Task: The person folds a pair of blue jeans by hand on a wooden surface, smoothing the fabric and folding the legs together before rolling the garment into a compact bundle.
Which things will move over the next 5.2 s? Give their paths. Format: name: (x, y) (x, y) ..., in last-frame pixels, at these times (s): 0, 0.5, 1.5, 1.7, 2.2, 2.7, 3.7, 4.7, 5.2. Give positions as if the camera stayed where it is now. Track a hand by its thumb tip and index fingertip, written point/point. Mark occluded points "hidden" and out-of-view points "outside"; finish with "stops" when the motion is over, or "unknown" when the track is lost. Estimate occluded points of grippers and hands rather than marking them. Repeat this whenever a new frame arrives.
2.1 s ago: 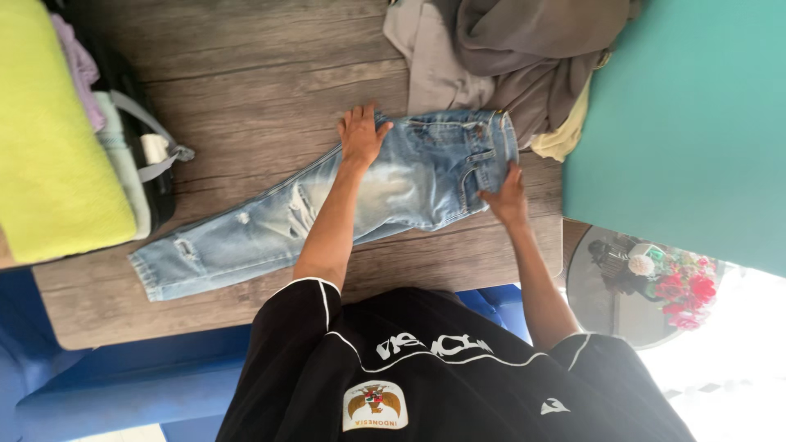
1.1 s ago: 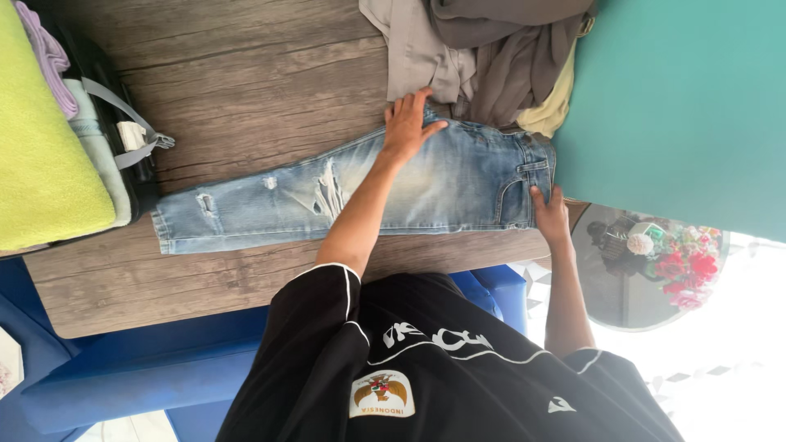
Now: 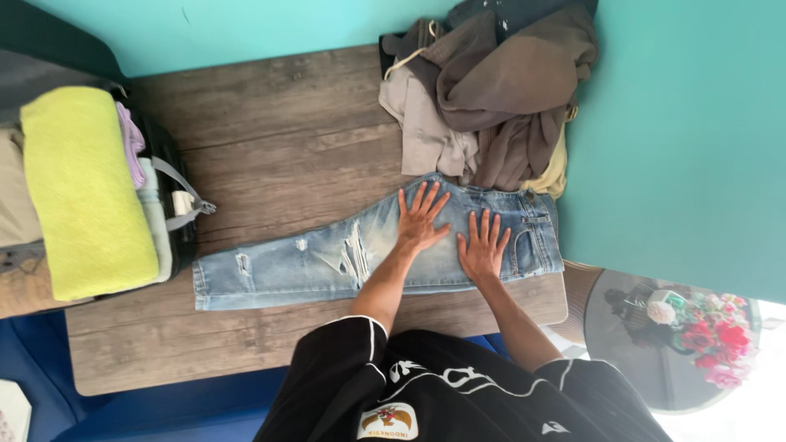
ripped blue jeans: (393, 246) (393, 246) (393, 246) (393, 246) (400, 240) (393, 244) (394, 240) (370, 251) (365, 250)
left hand: (450, 228)/(448, 192) (408, 248)/(393, 215) (279, 269)/(266, 248) (252, 263)/(236, 246) (261, 266)/(228, 253) (258, 266)/(255, 252) (307, 277)/(299, 261) (402, 209)/(402, 176) (394, 217)/(402, 200)
right hand: (460, 234)/(474, 211) (460, 233)/(475, 211) (391, 239)/(403, 215) (365, 249)/(375, 226) (310, 279)/(313, 253) (255, 313)/(257, 267) (381, 263)/(384, 238) (428, 198)/(428, 182) (420, 229)/(411, 209)

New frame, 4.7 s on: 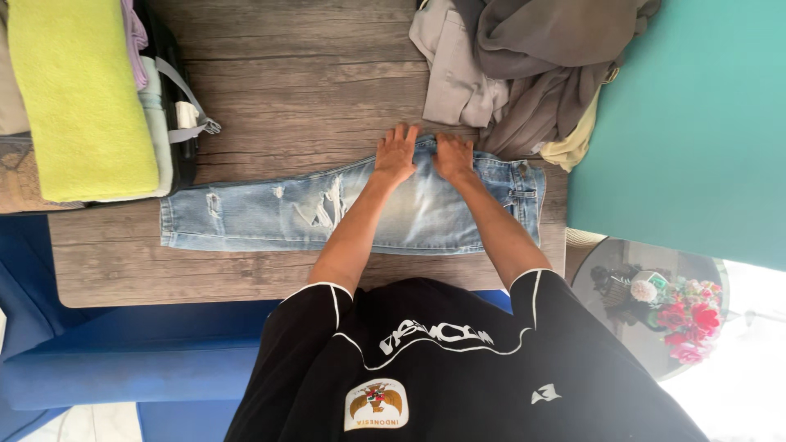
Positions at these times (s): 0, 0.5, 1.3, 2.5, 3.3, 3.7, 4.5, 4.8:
ripped blue jeans: (371, 206) (367, 203) (368, 197) (373, 188) (377, 185) (376, 184) (380, 180) (382, 178)
left hand: (410, 165)/(413, 129) (400, 172)/(411, 155) (425, 171)/(419, 149) (324, 147)/(316, 134) (253, 202)/(242, 190) (327, 180)/(318, 153) (424, 132)/(421, 117) (431, 144)/(421, 121)
right hand: (436, 157)/(438, 139) (427, 188)/(420, 164) (432, 165)/(432, 142) (391, 163)/(389, 149) (434, 137)/(433, 127) (434, 136)/(433, 110) (442, 151)/(446, 144) (445, 232)/(448, 216)

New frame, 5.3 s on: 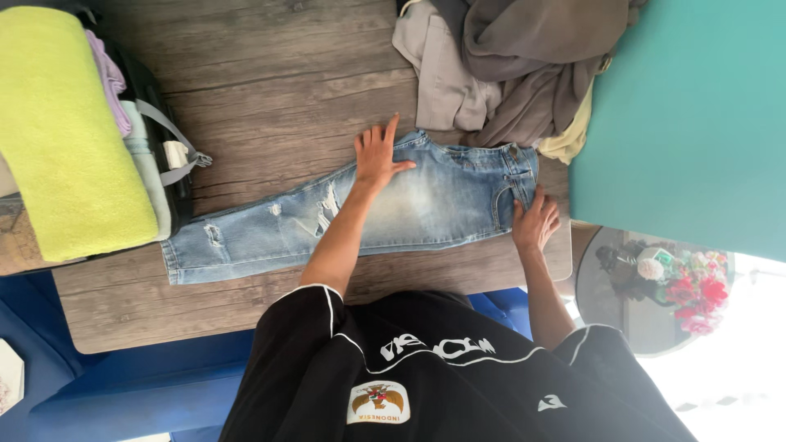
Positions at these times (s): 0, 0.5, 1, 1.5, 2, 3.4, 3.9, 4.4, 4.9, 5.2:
ripped blue jeans: (368, 206) (367, 219) (367, 219) (368, 211) (364, 222) (362, 233) (369, 232) (369, 232) (369, 232) (374, 219)
left hand: (413, 168)/(397, 120) (401, 225)/(386, 193) (410, 218)/(409, 190) (421, 207)/(425, 179) (418, 215)/(416, 190) (410, 217)/(410, 195) (394, 210)/(398, 189) (387, 215)/(390, 184) (232, 237)/(215, 225) (218, 238)/(182, 233)
right hand: (514, 203)/(535, 186) (424, 222)/(430, 195) (407, 213)/(402, 184) (420, 147)/(420, 120) (420, 198)/(414, 183) (418, 205)/(419, 195) (408, 199)/(412, 172) (406, 210)/(423, 182) (417, 200)/(436, 177) (420, 206)/(437, 185)

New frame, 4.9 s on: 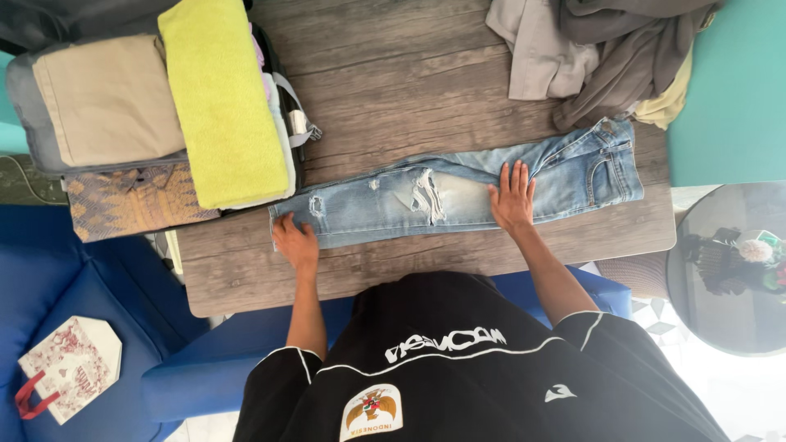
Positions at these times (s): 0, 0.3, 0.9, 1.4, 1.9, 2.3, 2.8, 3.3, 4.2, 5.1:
ripped blue jeans: (464, 193) (460, 193) (508, 187) (519, 175) (511, 179) (501, 183) (495, 182) (498, 185) (513, 185) (429, 160)
left hand: (310, 221)/(295, 210) (296, 223)/(265, 218) (402, 181)/(378, 169) (583, 153)/(563, 139) (583, 177)/(583, 153) (443, 208)/(418, 176) (416, 166)/(395, 156) (415, 158)/(402, 159) (425, 171)/(391, 163) (410, 253)/(390, 252)
right hand: (488, 187)/(508, 164) (491, 193)/(508, 172) (489, 199)/(502, 177) (487, 217)/(488, 203) (484, 223)/(486, 209) (485, 223)/(484, 212) (484, 224)/(484, 211) (476, 186)/(479, 159) (517, 183)/(529, 159) (422, 142)/(424, 111)

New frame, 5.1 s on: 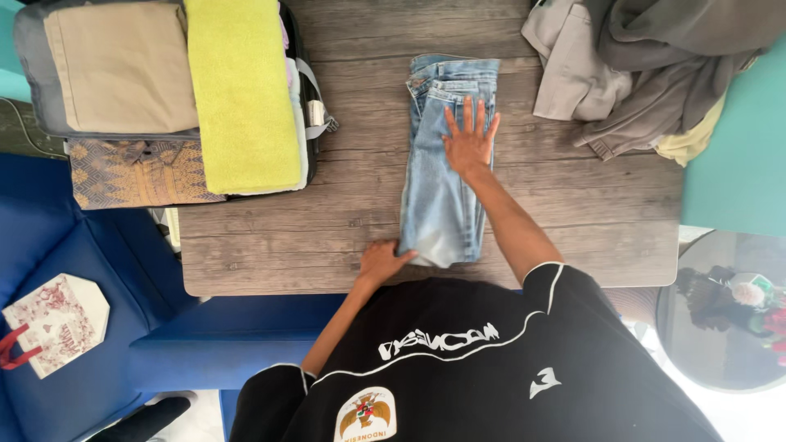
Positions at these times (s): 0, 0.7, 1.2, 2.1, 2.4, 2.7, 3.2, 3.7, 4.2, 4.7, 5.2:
ripped blue jeans: (447, 160) (448, 154) (448, 154) (447, 147) stops
left hand: (416, 250)/(395, 247) (434, 231)/(428, 200) (434, 187)/(425, 159) (433, 117)/(419, 102) (431, 102)/(417, 91) (436, 143)/(433, 115) (435, 147)/(430, 125) (446, 198)/(444, 167) (442, 231)/(444, 200) (418, 249)/(429, 226) (416, 238)/(418, 227)
right hand: (441, 140)/(447, 109) (435, 217)/(444, 192) (436, 188)/(441, 161) (463, 95)/(466, 85) (458, 81)/(469, 71) (440, 137)/(445, 113) (436, 141)/(443, 118) (451, 192)/(457, 167) (457, 215)/(464, 190) (478, 245)/(475, 223) (486, 242)/(475, 229)

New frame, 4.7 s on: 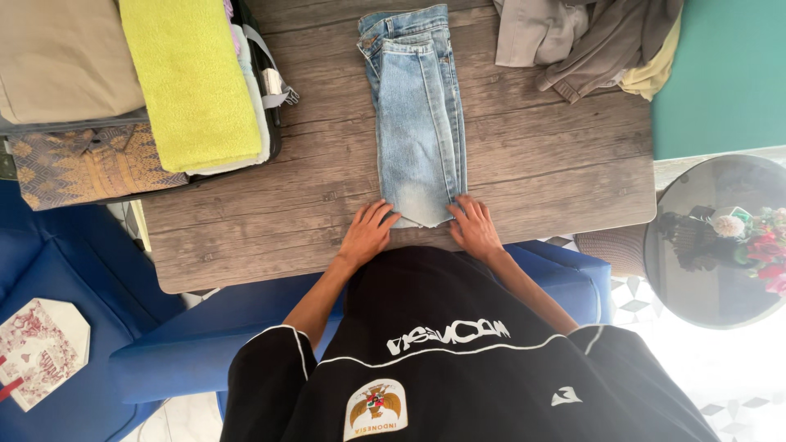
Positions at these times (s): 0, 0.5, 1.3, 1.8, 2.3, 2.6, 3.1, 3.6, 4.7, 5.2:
ripped blue jeans: (415, 117) (415, 121) (414, 126) (413, 138) (413, 138) (413, 138) (413, 138) (413, 138) (419, 153) (421, 167)
left hand: (391, 233)/(400, 209) (387, 223)/(388, 211) (385, 86)/(363, 69) (387, 89)/(372, 78) (405, 128)/(392, 100) (397, 130)/(387, 104) (398, 129)/(388, 99) (398, 177)/(367, 148) (391, 168)/(380, 161) (398, 159)/(369, 167)
right hand: (453, 223)/(448, 201) (460, 219)/(447, 208) (444, 73)/(447, 66) (416, 98)/(427, 73) (403, 130)/(401, 105) (401, 129)/(400, 104) (403, 130)/(404, 102) (418, 188)/(423, 163) (443, 167)/(450, 169) (441, 167)/(464, 170)

